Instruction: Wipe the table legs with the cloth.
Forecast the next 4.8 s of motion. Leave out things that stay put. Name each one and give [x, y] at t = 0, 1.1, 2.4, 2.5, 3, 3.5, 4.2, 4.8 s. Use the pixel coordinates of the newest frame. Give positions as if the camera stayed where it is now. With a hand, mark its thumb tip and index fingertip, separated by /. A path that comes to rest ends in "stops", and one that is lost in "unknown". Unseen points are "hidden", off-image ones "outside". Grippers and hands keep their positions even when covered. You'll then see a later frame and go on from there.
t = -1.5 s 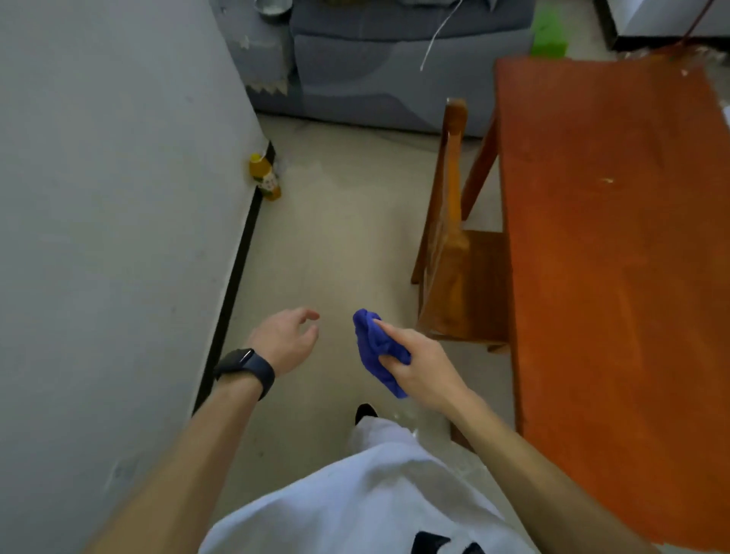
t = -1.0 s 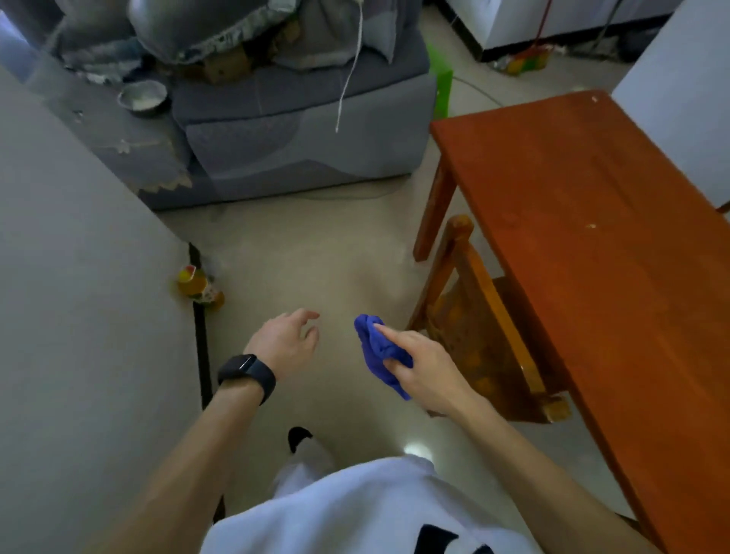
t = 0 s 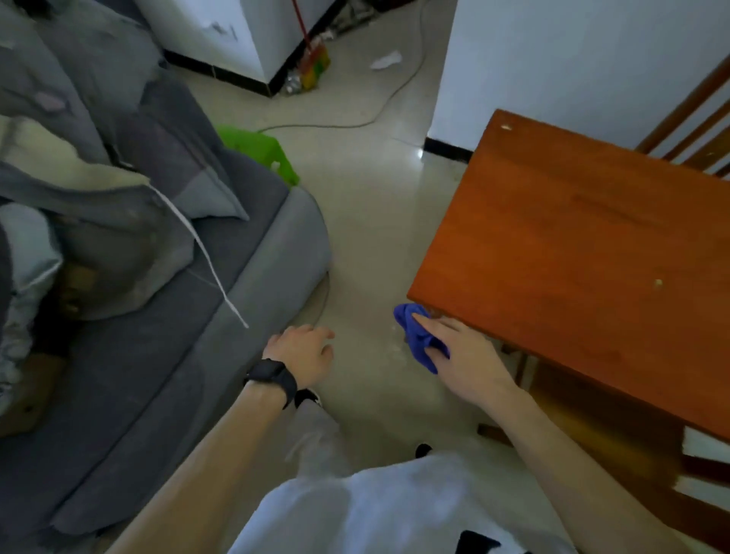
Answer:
blue cloth: [417, 334] [424, 156] [418, 131] [417, 138] [459, 154] [447, 202] [448, 205] [454, 200]
left hand: [330, 342]/[333, 331] [403, 122]/[409, 130] [474, 113]/[503, 109] [473, 118]/[500, 113] [478, 130]/[495, 110] [497, 165]/[506, 176] [482, 169]/[491, 178] [487, 174]/[487, 180]
right hand: [428, 346]/[415, 313] [424, 166]/[436, 147] [411, 130]/[427, 138] [408, 137]/[424, 144] [455, 152]/[457, 162] [444, 203]/[453, 209] [446, 206]/[456, 203] [450, 204]/[462, 195]

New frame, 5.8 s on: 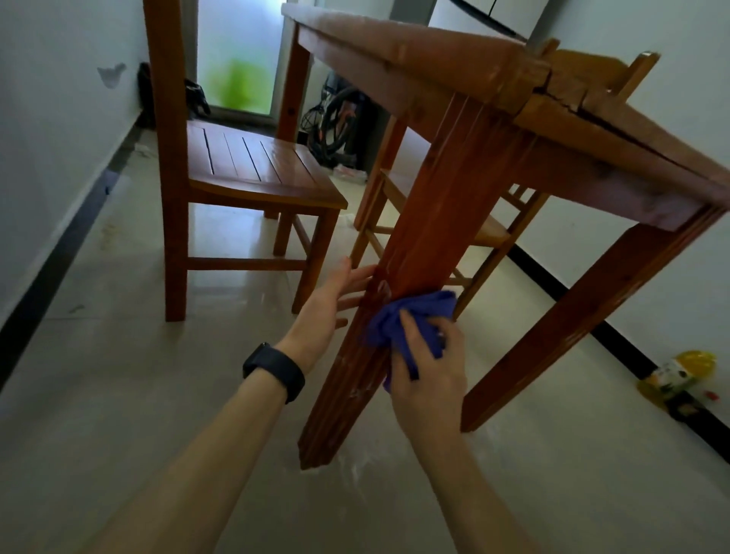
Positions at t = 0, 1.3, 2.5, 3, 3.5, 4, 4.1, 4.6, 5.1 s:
blue cloth: [411, 326] [325, 381] [282, 403] [283, 425] [341, 466] [391, 414] [429, 355] [363, 454] [332, 455]
left hand: [349, 258]/[382, 268] [326, 353]/[322, 327] [280, 392]/[271, 374] [288, 407]/[282, 413] [346, 449]/[344, 458] [330, 365]/[339, 365] [334, 309]/[341, 304] [375, 315]/[369, 286] [374, 317]/[372, 287]
right hand: [396, 350]/[407, 312] [352, 382]/[345, 361] [389, 338]/[410, 317] [389, 339]/[409, 321] [368, 450]/[388, 443] [393, 397]/[415, 380] [429, 343]/[468, 327] [354, 468]/[378, 437] [324, 460]/[357, 434]

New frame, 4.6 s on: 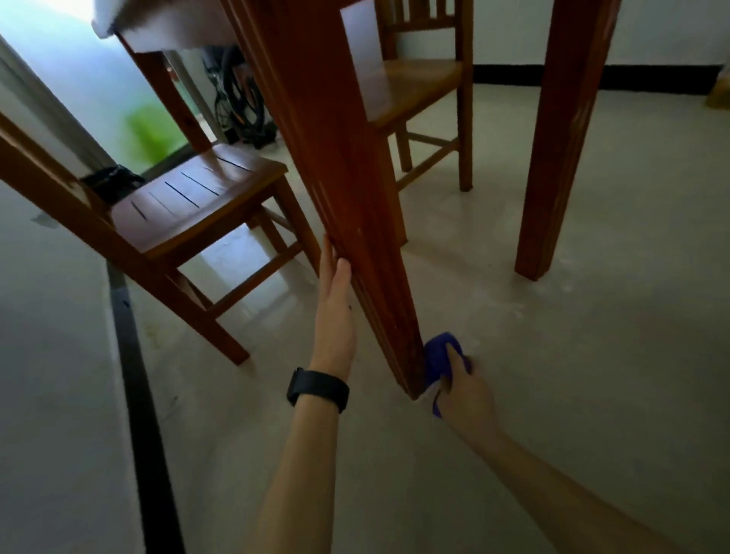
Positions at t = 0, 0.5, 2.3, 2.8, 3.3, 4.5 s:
blue cloth: [443, 363] [420, 380] [414, 415] [421, 317] [436, 410] [393, 393]
right hand: [442, 379]/[448, 341] [416, 387]/[430, 350] [420, 401]/[411, 405] [423, 305]/[425, 326] [427, 402]/[411, 402] [371, 295]/[388, 263]

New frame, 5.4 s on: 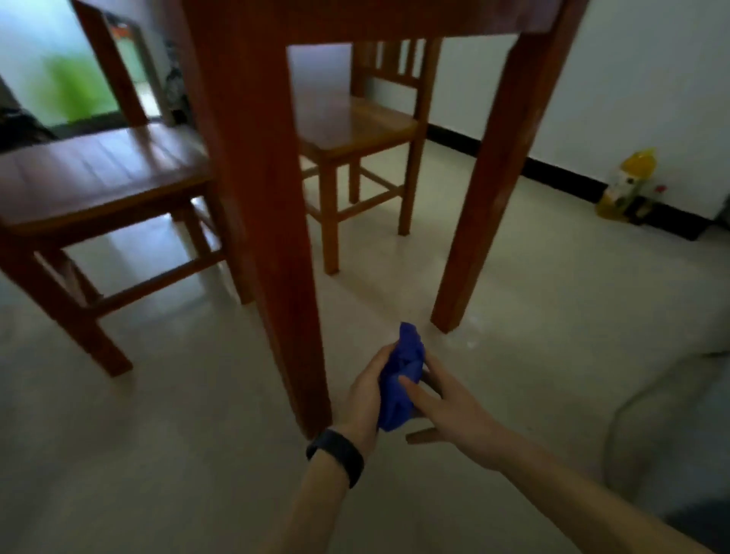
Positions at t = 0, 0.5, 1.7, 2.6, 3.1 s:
blue cloth: [401, 376] [530, 251] [510, 203] [542, 159] [530, 197]
left hand: [395, 349]/[412, 349] [539, 212]/[528, 218] [523, 59]/[513, 64] [581, 39]/[551, 39] [567, 47]/[517, 55]
right hand: [397, 377]/[411, 339] [530, 248]/[534, 224] [504, 221]/[499, 197] [534, 163]/[544, 146] [526, 196]/[533, 184]

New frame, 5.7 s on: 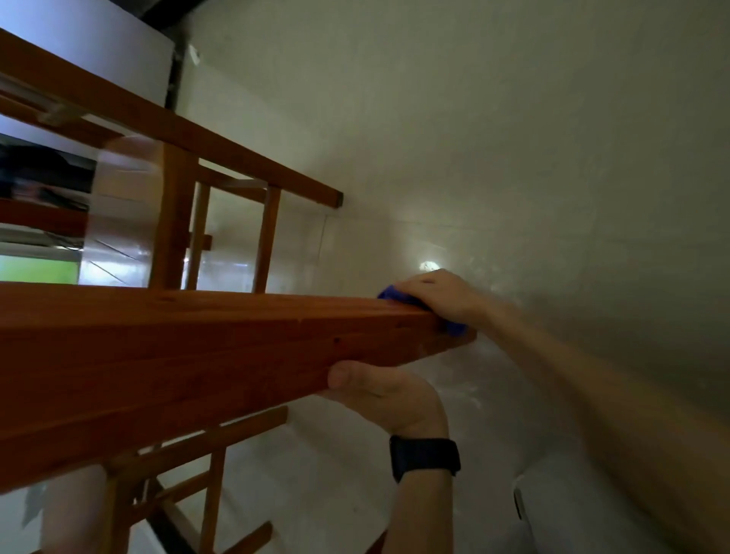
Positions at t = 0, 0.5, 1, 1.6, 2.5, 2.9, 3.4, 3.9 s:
blue cloth: [417, 305] [474, 314] [529, 322] [458, 313] [217, 363] [459, 357] [438, 355] [448, 338]

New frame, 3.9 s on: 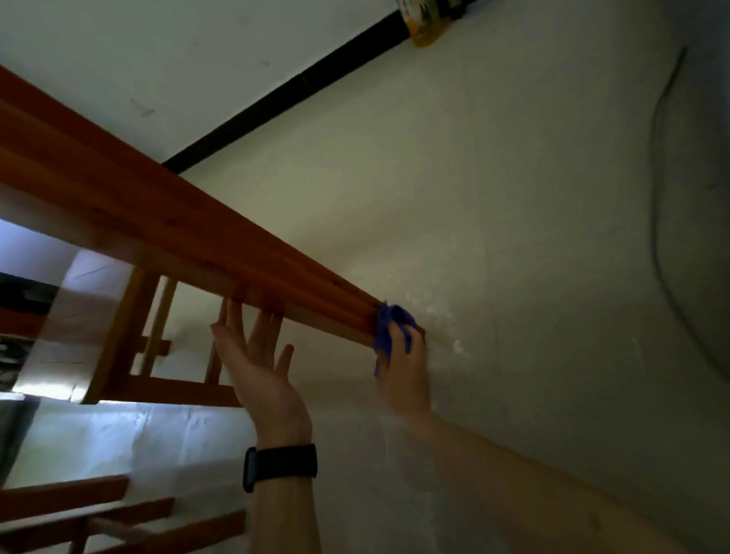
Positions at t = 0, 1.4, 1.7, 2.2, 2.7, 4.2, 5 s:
blue cloth: [391, 331] [443, 412] [359, 340] [262, 262] [267, 268] [240, 318] [479, 391]
left hand: [219, 329]/[232, 298] [271, 299]/[237, 291] [200, 313]/[234, 286] [148, 327]/[197, 279] [167, 331]/[194, 288] [270, 318]/[225, 310] [457, 377]/[448, 363]
right hand: [383, 349]/[391, 319] [418, 387]/[422, 402] [339, 307]/[338, 304] [246, 296]/[252, 241] [262, 287]/[262, 235] [290, 250]/[269, 253] [355, 291]/[337, 265]

